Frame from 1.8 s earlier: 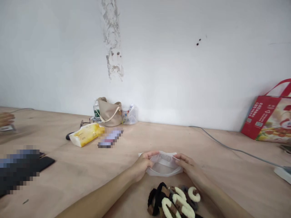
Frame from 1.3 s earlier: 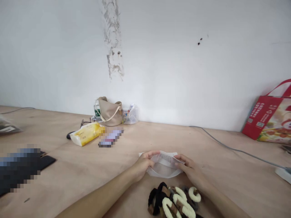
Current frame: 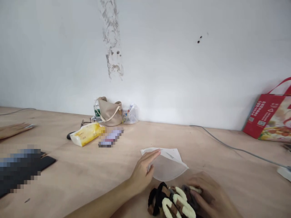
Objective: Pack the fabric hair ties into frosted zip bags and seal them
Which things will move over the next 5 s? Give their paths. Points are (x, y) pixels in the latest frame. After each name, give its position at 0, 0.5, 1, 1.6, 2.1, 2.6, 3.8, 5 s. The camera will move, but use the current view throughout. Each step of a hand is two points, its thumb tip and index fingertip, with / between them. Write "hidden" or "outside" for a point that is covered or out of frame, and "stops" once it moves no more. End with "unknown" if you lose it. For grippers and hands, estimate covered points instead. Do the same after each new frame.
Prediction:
frosted zip bag: (165, 164) (169, 165) (168, 163) (167, 162) (171, 165) (173, 167) stops
cream hair tie with brown tag: (195, 190) (182, 165) (159, 160) (159, 160) (159, 160) hidden hidden hidden
gray hair tie: (185, 190) (185, 190) (185, 189) (198, 189) (186, 183) (167, 166) stops
cream hair tie with brown tag: (181, 193) (181, 193) (181, 193) (181, 193) (181, 193) (181, 193) (168, 177) (168, 177)
cream hair tie with brown tag: (184, 206) (184, 206) (184, 206) (184, 206) (184, 206) (184, 206) (180, 199) (164, 186)
olive hair tie: hidden hidden hidden hidden hidden hidden (181, 211) (178, 203)
left hand: (152, 166)/(163, 152) (152, 174)/(167, 154) (151, 169)/(164, 150) (150, 168)/(162, 149) (153, 175)/(168, 154) (153, 177)/(170, 157) (155, 176)/(171, 158) (155, 178)/(170, 159)
right hand: (191, 188)/(186, 188) (192, 190)/(182, 185) (194, 196)/(187, 198) (196, 190)/(191, 189) (195, 197)/(187, 191) (192, 208)/(184, 193) (187, 207)/(179, 196) (187, 202)/(181, 197)

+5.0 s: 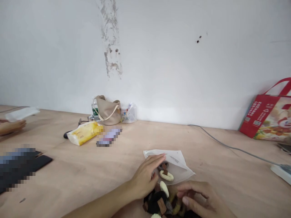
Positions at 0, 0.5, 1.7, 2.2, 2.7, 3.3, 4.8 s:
olive hair tie: (175, 201) (173, 194) (171, 172) stops
olive hair tie: hidden (179, 206) (179, 206) (178, 205) (179, 205) (187, 188) (176, 169)
black hair tie: hidden hidden (194, 212) (194, 212) (194, 212) (194, 212) (189, 184)
right hand: (184, 200)/(177, 195) (182, 198)/(175, 197) (187, 182)/(184, 181) (180, 203)/(173, 205) (180, 203)/(173, 206) (191, 196)/(182, 193) (197, 194)/(185, 183)

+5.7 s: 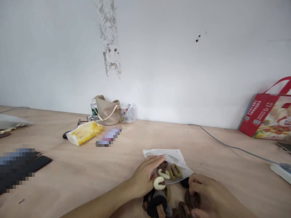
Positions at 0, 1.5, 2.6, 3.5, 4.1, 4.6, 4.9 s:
frosted zip bag: (168, 164) (168, 164) (165, 160) stops
dark brown hair tie: (193, 199) (193, 188) (182, 164) stops
dark brown hair tie: (176, 213) (176, 213) (176, 213) (175, 207) (179, 183) (172, 178) (173, 176)
left hand: (154, 176)/(169, 158) (161, 181)/(168, 160) (163, 182)/(169, 160) (163, 183)/(170, 161) (162, 181)/(170, 161) (160, 179)/(170, 161) (162, 181)/(170, 161)
right hand: (193, 209)/(191, 200) (197, 191)/(194, 196) (188, 181)/(177, 179) (173, 208)/(170, 210) (185, 183)/(184, 188) (181, 189)/(171, 184) (182, 187)/(172, 180)

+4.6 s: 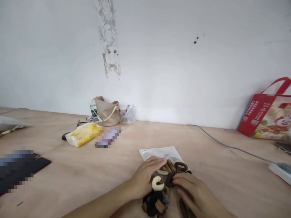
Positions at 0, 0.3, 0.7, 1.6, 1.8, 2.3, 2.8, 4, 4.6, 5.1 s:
cream hair tie with brown tag: (158, 183) (158, 183) (158, 183) (158, 183) (158, 183) (162, 178) (163, 178) (162, 176) stops
dark brown hair tie: (171, 179) (173, 177) (172, 179) (172, 179) (172, 179) (174, 175) (175, 178) (171, 175) (170, 175) (169, 172)
dark brown hair tie: (184, 208) (184, 208) (184, 208) (184, 204) (185, 204) (184, 197) (188, 198) (184, 194) hidden hidden
left hand: (160, 180)/(169, 162) (162, 182)/(169, 162) (162, 182)/(169, 162) (160, 179)/(170, 162) (161, 181)/(170, 162) (153, 179)/(169, 161) stops
right hand: (180, 189)/(171, 185) (182, 188)/(171, 181) outside/(168, 215) (179, 204)/(162, 190) (178, 204)/(163, 193) (178, 194)/(174, 195) (182, 178)/(182, 180) (179, 190)/(169, 188) (182, 184)/(172, 182) (181, 187)/(168, 174)

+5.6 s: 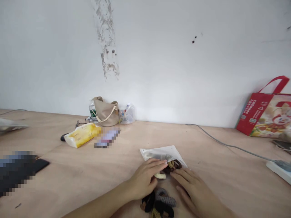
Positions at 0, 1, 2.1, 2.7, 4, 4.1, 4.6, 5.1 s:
black hair tie: hidden hidden hidden (186, 180) (196, 183) (196, 183) (196, 183) hidden
dark brown hair tie: hidden (177, 184) (183, 175) (175, 173) (177, 170) stops
gray ribbed hair tie: (166, 198) (166, 198) (166, 198) (166, 198) (167, 203) (167, 202) (170, 193) (172, 178)
left hand: (152, 180)/(170, 165) (154, 180)/(169, 172) (152, 181)/(169, 166) (154, 182)/(170, 168) stops
right hand: (179, 186)/(168, 177) (180, 185)/(172, 187) (187, 189)/(176, 191) (186, 186)/(173, 184) (171, 207)/(173, 209) (171, 209)/(173, 207) (178, 195)/(177, 207) (180, 187)/(168, 179)

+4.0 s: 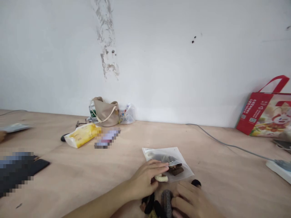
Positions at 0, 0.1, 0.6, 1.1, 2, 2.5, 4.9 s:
black hair tie: (196, 183) (196, 183) (196, 183) hidden hidden (186, 189) hidden
gray ribbed hair tie: (167, 202) (167, 202) (170, 192) (172, 178) (173, 174) (173, 174) hidden
right hand: (171, 207)/(174, 209) (171, 208)/(173, 207) (178, 194)/(177, 206) (180, 186)/(168, 179) (188, 189)/(175, 186) (198, 196)/(190, 201) unknown

